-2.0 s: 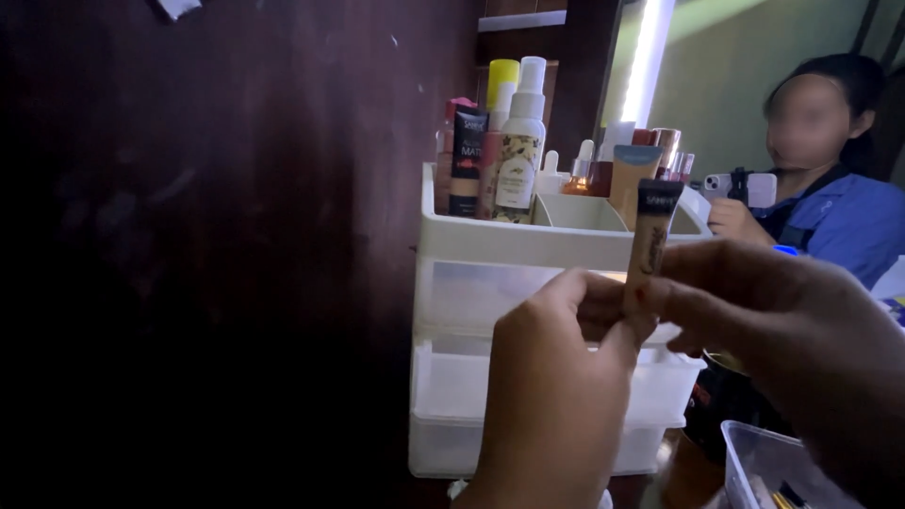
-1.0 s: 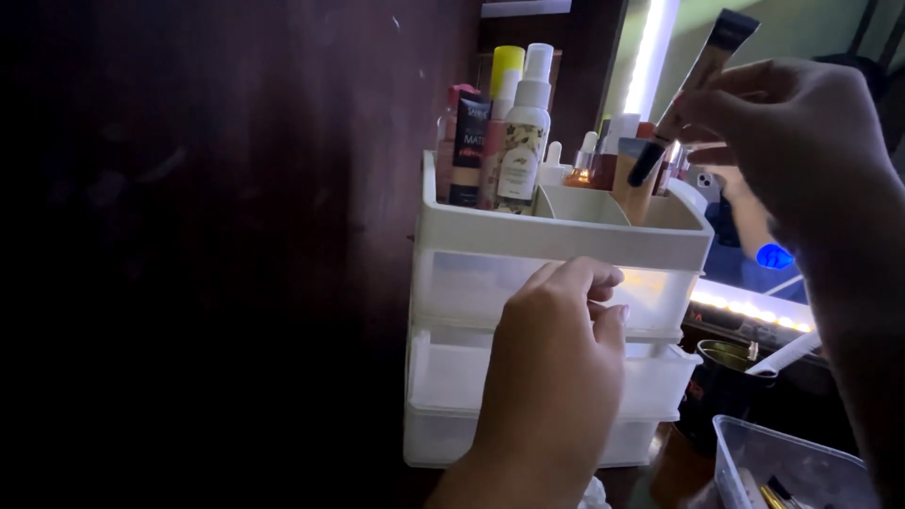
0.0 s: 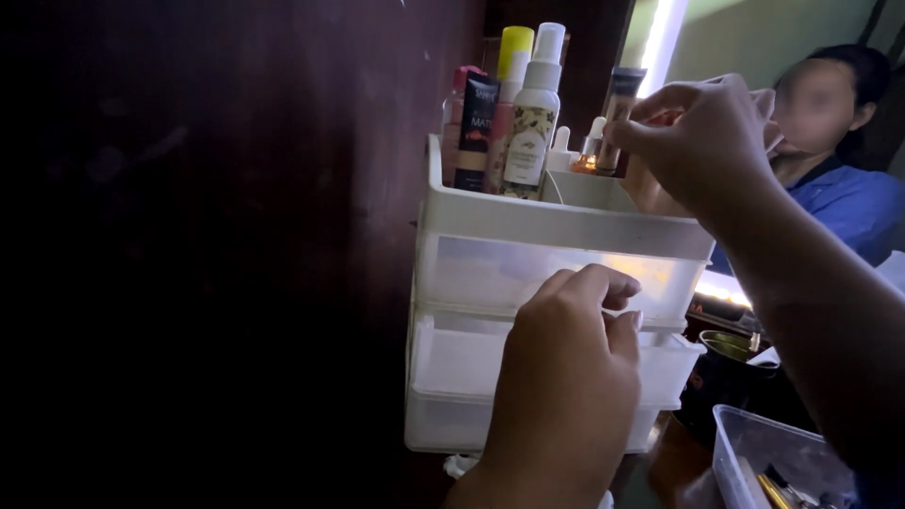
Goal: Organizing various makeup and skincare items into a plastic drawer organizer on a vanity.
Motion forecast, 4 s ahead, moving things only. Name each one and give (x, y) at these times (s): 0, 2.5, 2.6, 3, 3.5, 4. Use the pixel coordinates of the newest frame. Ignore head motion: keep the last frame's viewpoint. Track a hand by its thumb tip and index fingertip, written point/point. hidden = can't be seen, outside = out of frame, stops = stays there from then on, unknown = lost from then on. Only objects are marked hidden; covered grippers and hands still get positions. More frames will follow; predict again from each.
slim beige concealer tube with black cap: (615, 124) (573, 137) stops
dark grey mascara tube: hidden hidden hidden (797, 409) (684, 334) (639, 279)
right hand: (609, 137)/(632, 133) (749, 462)/(761, 449) (753, 452)/(768, 442) (832, 341)/(829, 336) (767, 341)/(738, 341) (671, 321)/(645, 327)

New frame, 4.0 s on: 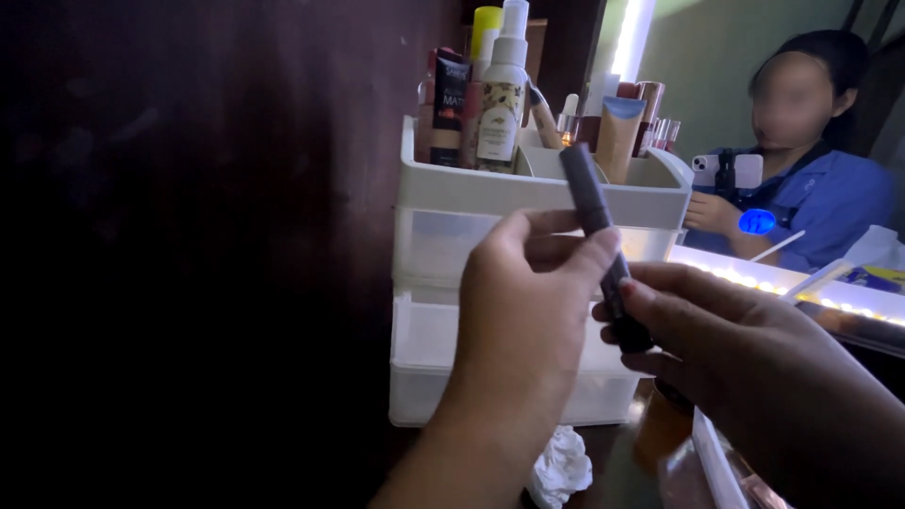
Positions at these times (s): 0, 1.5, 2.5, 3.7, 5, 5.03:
dark grey mascara tube: (604, 246) (598, 112) (617, 118) stops
pale makeup pen with orange cap: hidden hidden hidden outside (799, 296) (789, 294)
left hand: (604, 230)/(588, 227) (586, 129)/(580, 117) (813, 434)/(817, 434) (767, 491)/(799, 507) (831, 292)/(802, 282) (818, 282)/(790, 275)
right hand: (636, 286)/(613, 295) (672, 167)/(663, 154) outside/(888, 413) outside/(855, 487) (866, 362)/(831, 361) (867, 357)/(830, 358)

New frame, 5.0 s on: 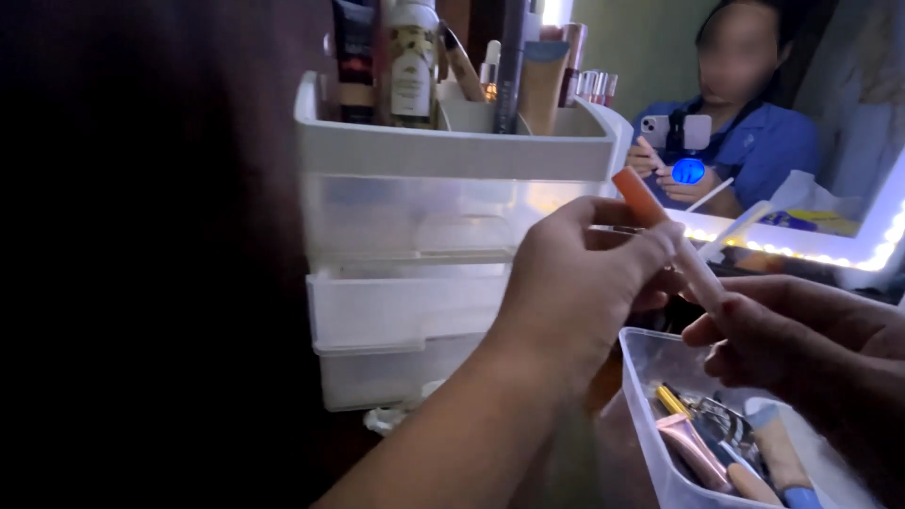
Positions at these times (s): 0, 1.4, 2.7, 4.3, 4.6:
pale makeup pen with orange cap: (670, 242) (586, 53) (563, 54) (578, 52) (578, 52)
left hand: (678, 227)/(663, 222) (586, 238)/(587, 229) (523, 247)/(525, 236) (490, 227)/(491, 217) (564, 278)/(563, 271)
right hand: (740, 297)/(715, 301) (581, 79)/(592, 71) (563, 109)/(575, 95) (641, 72)/(649, 74) (768, 328)/(766, 321)

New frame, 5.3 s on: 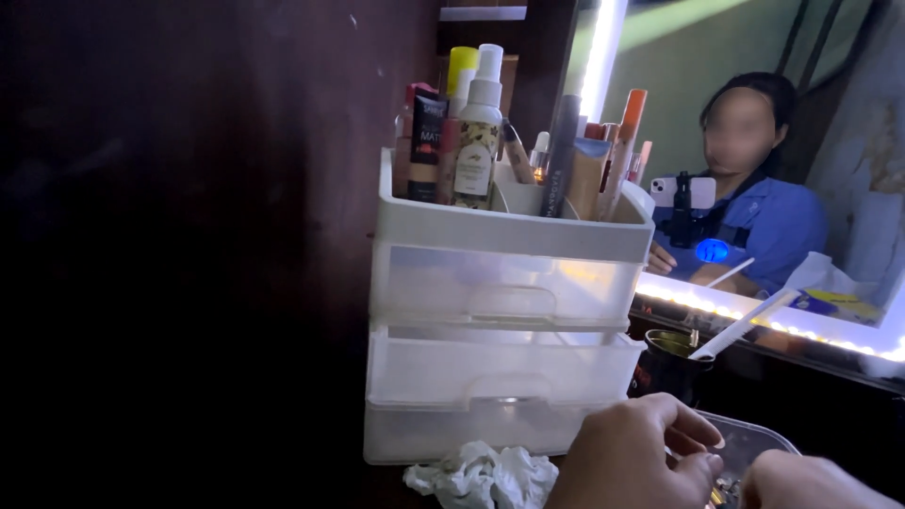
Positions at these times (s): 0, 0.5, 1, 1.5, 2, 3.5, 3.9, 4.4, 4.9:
rose-gold cosmetic tube: hidden (753, 361) (620, 126) (548, 130) (589, 180) (566, 196) stops
beige tube with blue cap: hidden hidden hidden hidden hidden hidden (817, 494) (774, 308) (637, 170)
left hand: (716, 465)/(704, 446) (705, 388)/(680, 367) (623, 161)/(598, 156) (556, 150)/(536, 152) (581, 182)/(568, 183) (752, 485)/(750, 477) (793, 455)/(769, 426) (779, 317)/(749, 294) (648, 177)/(626, 165)
right hand: outside (755, 372)/(770, 370) (675, 178)/(671, 175) (739, 254)/(736, 247) unknown

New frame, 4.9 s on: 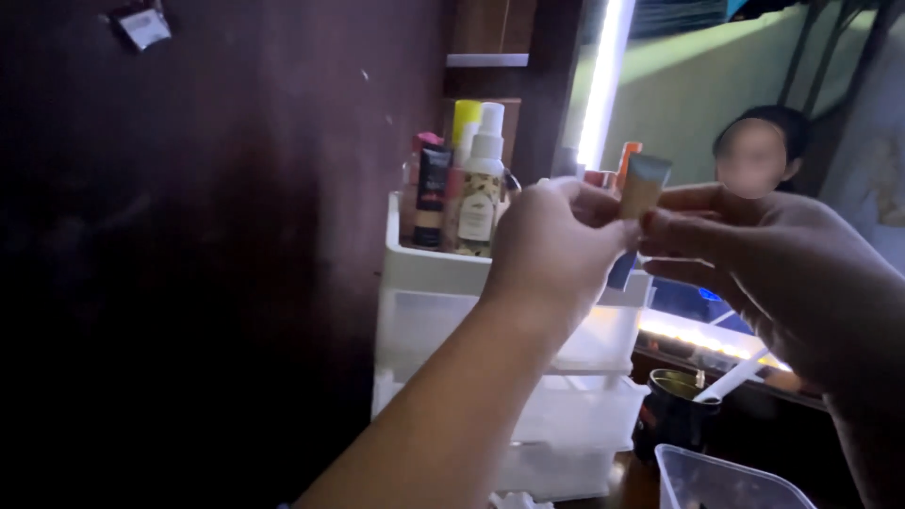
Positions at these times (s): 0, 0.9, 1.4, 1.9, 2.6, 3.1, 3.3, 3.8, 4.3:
beige tube with blue cap: (635, 216) (609, 197) (607, 209) (600, 201) stops
left hand: (645, 226)/(624, 212) (622, 188)/(606, 186) (585, 183)/(587, 165) (451, 188)/(452, 172) (436, 259)/(416, 210) (437, 261)/(420, 222) (443, 262)/(426, 223) (456, 262)/(442, 224) (433, 298)/(378, 235)
right hand: (659, 216)/(652, 220) (610, 193)/(615, 191) (614, 209)/(616, 208) (626, 232)/(638, 230) (646, 259)/(640, 277) (637, 264)/(633, 283) (644, 264)/(630, 281) (654, 261)/(631, 279) (651, 296)/(635, 306)

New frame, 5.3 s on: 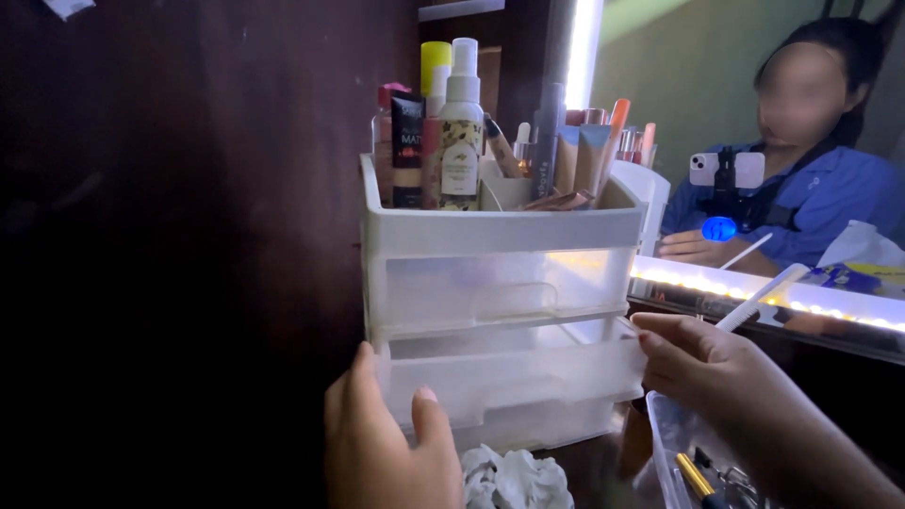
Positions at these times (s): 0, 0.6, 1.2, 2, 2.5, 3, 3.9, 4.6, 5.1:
translucent plastic drawer: (509, 370) (529, 400) (528, 408) (531, 422) (529, 418) (523, 425) (504, 441) stops
black makeup pen with gold cap: (703, 488) (703, 488) (703, 488) (681, 483) (745, 477) (485, 372) (455, 461) (475, 491) (475, 491)
metal eyelash curler: (735, 485) (735, 485) (735, 485) (735, 485) (735, 485) (735, 485) (735, 485) (735, 485) (765, 433)
left hand: (424, 391)/(357, 341) (408, 452)/(360, 384) (384, 456)/(349, 396) (404, 456)/(362, 393) (419, 466)/(377, 387) (420, 475)/(382, 393) (415, 477)/(383, 399) (437, 474)/(393, 400) (439, 468)/(409, 414)
right hand: (638, 333)/(631, 334) (712, 369)/(694, 363) (712, 490)/(730, 474) (672, 481)/(694, 459) (729, 419)/(746, 425) (514, 351)/(507, 338) (483, 431)/(470, 428) (708, 386)/(720, 385) (743, 381)/(757, 384)

